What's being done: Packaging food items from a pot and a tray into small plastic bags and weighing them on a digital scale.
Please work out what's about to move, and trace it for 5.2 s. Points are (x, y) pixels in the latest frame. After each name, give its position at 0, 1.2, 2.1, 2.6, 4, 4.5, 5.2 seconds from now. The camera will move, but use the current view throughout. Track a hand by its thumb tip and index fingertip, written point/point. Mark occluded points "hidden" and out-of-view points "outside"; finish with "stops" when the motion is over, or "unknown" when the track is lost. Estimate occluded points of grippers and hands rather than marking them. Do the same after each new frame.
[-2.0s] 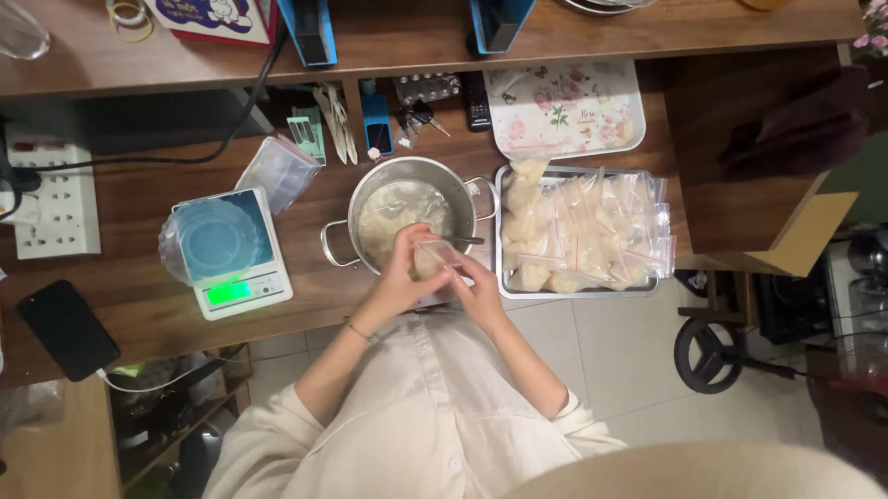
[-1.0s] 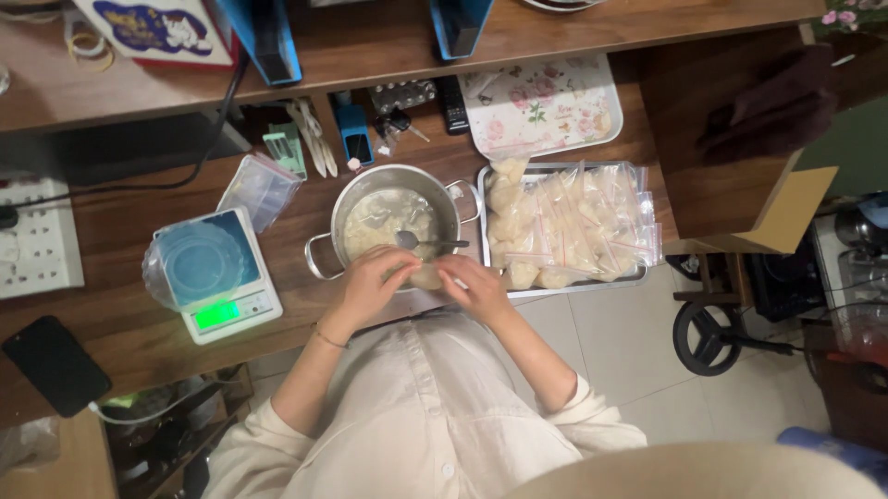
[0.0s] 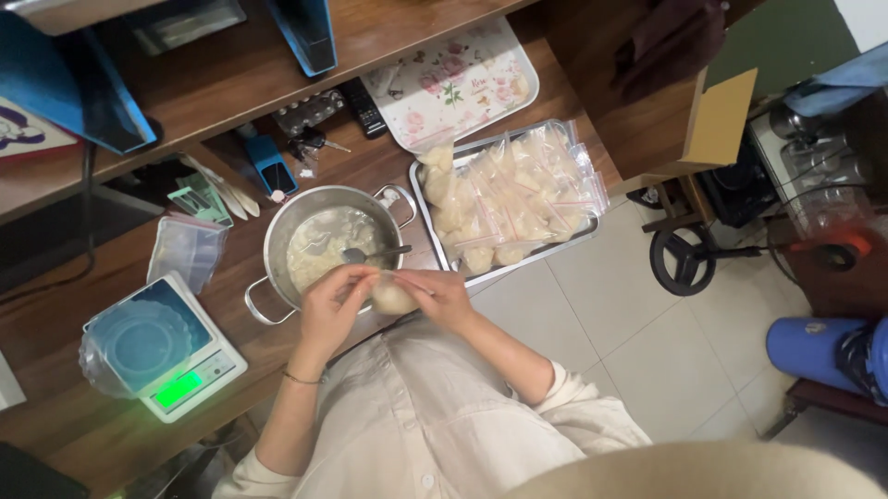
small clear zip bag of food: (391, 294) (480, 193) hidden hidden hidden hidden hidden
small clear zip bag: hidden hidden (192, 259) (222, 347) (298, 300) (303, 293) (305, 294)
left hand: (372, 282)/(373, 269) (213, 256)/(189, 247) (179, 267)/(182, 264) (167, 368)/(167, 355) (288, 353)/(285, 326) (292, 352)/(283, 324) (296, 352)/(285, 326)
right hand: (402, 284)/(399, 272) (485, 181)/(477, 154) (300, 303)/(278, 287) (237, 312)/(229, 315) (312, 324)/(303, 325) (317, 327)/(310, 322) (323, 327)/(316, 321)

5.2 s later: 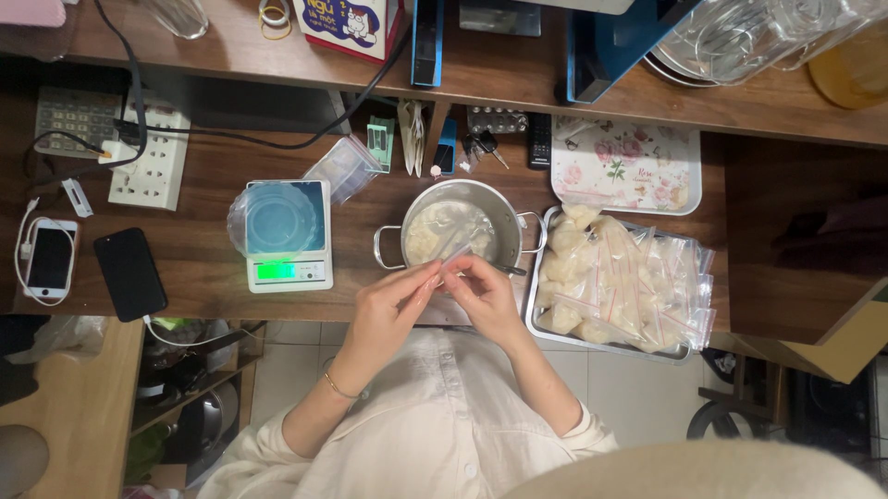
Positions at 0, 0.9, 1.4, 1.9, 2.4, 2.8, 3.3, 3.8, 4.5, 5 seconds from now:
small clear zip bag: (457, 245) (453, 262) (445, 254) (438, 257) (436, 258) (432, 233) (379, 229) (369, 232) (369, 235) (361, 229)
metal spoon: (508, 269) (508, 269) (508, 269) hidden hidden hidden (488, 254) (500, 260) (468, 244) (459, 269)
left hand: (430, 286)/(435, 260) (437, 284)/(439, 266) (444, 270)/(440, 253) (427, 256)/(420, 237) (450, 285)/(425, 225) (455, 252)/(429, 196) (406, 227)/(375, 200) (405, 244)/(374, 214) (401, 236)/(373, 218) (399, 234)/(364, 206)
right hand: (448, 280)/(444, 272) (442, 278)/(442, 271) (451, 258)/(445, 261) (459, 260)/(470, 263) (446, 250)/(470, 245) (456, 256)/(451, 235) (502, 259)/(512, 266) (512, 267)/(522, 273) (484, 258)/(486, 255) (492, 274)/(489, 279)

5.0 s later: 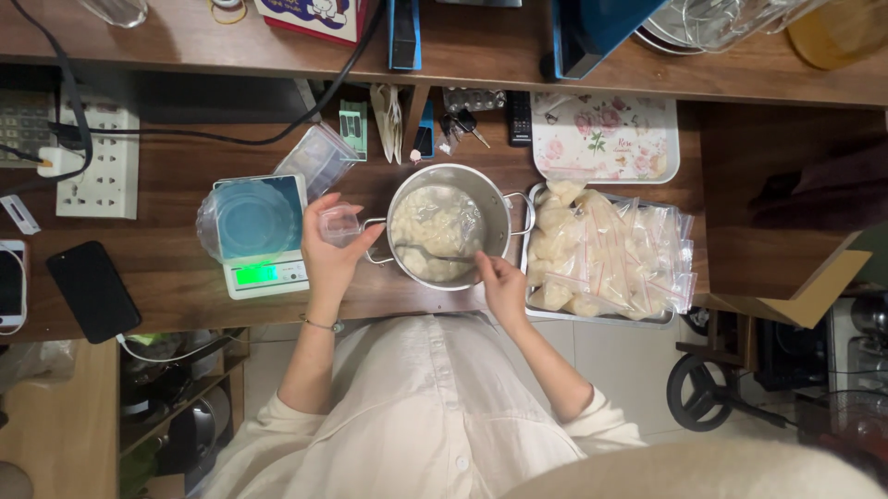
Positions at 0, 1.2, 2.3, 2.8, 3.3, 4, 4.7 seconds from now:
small clear zip bag: (339, 225) (426, 230) (398, 221) (337, 215) (355, 217) (361, 222) (362, 217)
metal spoon: (444, 256) (508, 200) (501, 196) (459, 255) (466, 252) (475, 238) (464, 251)
left hand: (379, 227)/(340, 200) (454, 242)/(428, 207) (430, 226)/(401, 200) (378, 213)/(338, 189) (392, 220)/(362, 191) (396, 225)/(369, 204) (396, 222)/(367, 199)
right hand: (477, 258)/(474, 263) (570, 163)/(567, 194) (545, 184)/(546, 200) (476, 255)/(479, 254) (504, 242)/(496, 260) (486, 240)/(496, 250) (502, 242)/(495, 260)

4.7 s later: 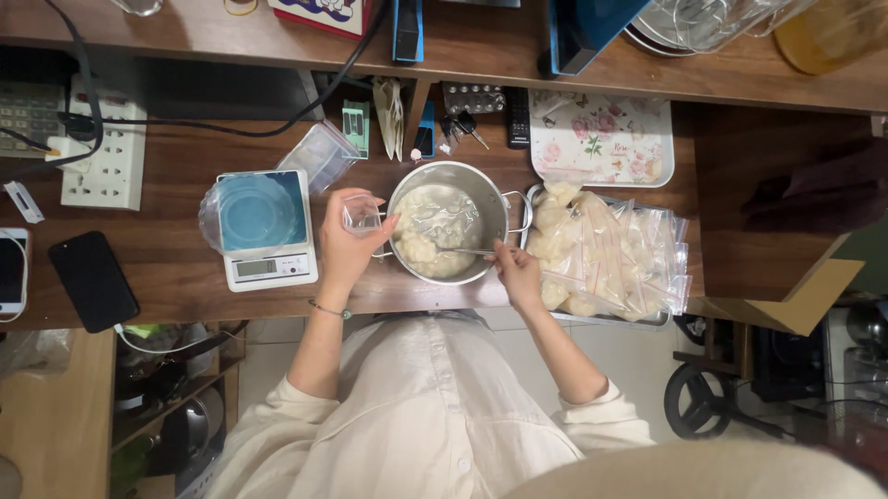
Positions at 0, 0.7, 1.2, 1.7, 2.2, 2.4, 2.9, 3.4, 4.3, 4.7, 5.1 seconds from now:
small clear zip bag: (361, 215) (389, 222) (421, 220) (423, 215) (405, 215) (389, 215) (387, 219) (390, 219) (412, 222) (408, 221) (403, 221)
metal spoon: (461, 251) (506, 216) (505, 184) (468, 180) (484, 166) (487, 193) (441, 235) (460, 263) (493, 201) (449, 203) (476, 199)
left hand: (395, 220)/(366, 196) (417, 232)/(390, 201) (445, 234)/(420, 201) (446, 229)/(416, 195) (434, 227)/(404, 194) (420, 220)/(391, 192) (417, 230)/(391, 186) (417, 229)/(389, 184) (433, 233)/(411, 189) (432, 232)/(406, 188) (427, 234)/(399, 185)
right hand: (499, 242)/(491, 260) (558, 202)/(549, 223) (567, 152)/(560, 180) (481, 151)/(500, 165) (532, 130)/(544, 146) (512, 175)/(526, 194) (452, 237)/(458, 234) (497, 256)/(492, 278) (548, 171)/(546, 200) (471, 186)/(489, 195) (528, 173)/(532, 198)

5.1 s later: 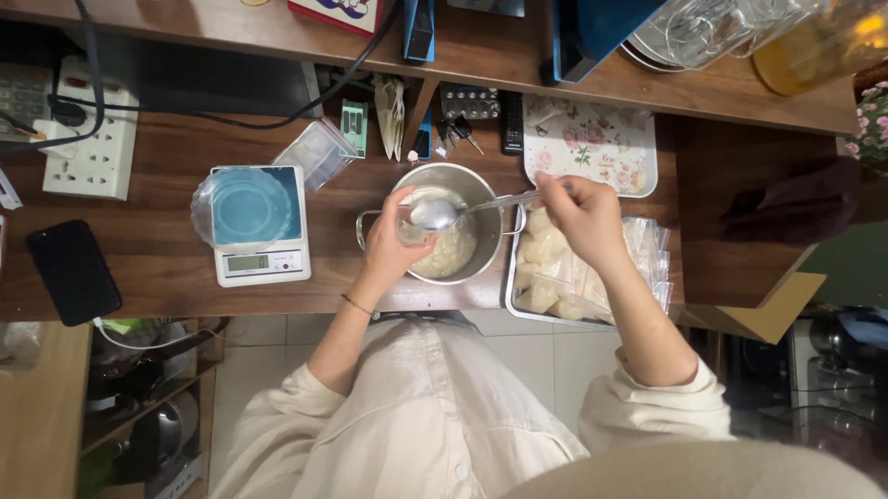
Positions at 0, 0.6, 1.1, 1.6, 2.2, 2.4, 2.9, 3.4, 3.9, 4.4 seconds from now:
small clear zip bag: (412, 225) (437, 241) (414, 228) (368, 219) (366, 218) (379, 218) (401, 222) stops
metal spoon: (488, 205) (510, 214) (519, 214) (454, 246) (464, 275) (462, 270) (506, 238) (482, 246) (464, 268) (471, 270)
left hand: (436, 238)/(411, 189) (455, 261)/(434, 183) (439, 248)/(408, 180) (400, 227)/(363, 172) (397, 223)/(376, 188) (404, 224)/(385, 189) (426, 229)/(404, 201) (428, 229)/(406, 197) stops
right hand: (541, 183)/(542, 207) (559, 199)/(550, 225) (580, 208)/(566, 231) (475, 253)/(487, 262) (489, 271)/(484, 290) (492, 268)/(487, 288) (548, 240)/(541, 259) (507, 245)/(507, 255) (483, 271)/(490, 276) (505, 268)/(500, 287)

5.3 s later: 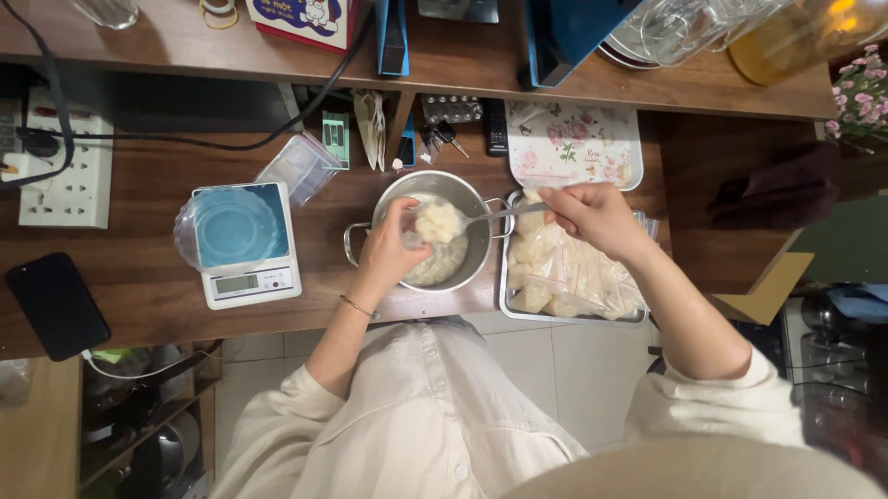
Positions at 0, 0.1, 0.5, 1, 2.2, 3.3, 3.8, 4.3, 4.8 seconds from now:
small clear zip bag: (418, 227) (419, 228) (411, 227) (285, 227) (210, 217) (211, 213) (203, 205) (208, 216) (376, 241)
metal spoon: (495, 215) (490, 210) (463, 204) (476, 207) (453, 242) (448, 228) (401, 250) (437, 259) (492, 235)
left hand: (431, 244)/(414, 205) (431, 246)/(414, 203) (427, 245)/(406, 200) (313, 226)/(278, 188) (223, 197)/(144, 174) (236, 198)/(166, 175) (221, 193)/(182, 190) (226, 196)/(180, 191) (398, 252)/(371, 218)
right hand: (547, 192)/(550, 221) (529, 186)/(538, 217) (499, 175)/(516, 202) (531, 193)/(535, 222) (487, 242)/(488, 250) (480, 232)/(484, 239) (425, 254)/(432, 255) (471, 256)/(467, 277) (548, 227)/(542, 253)

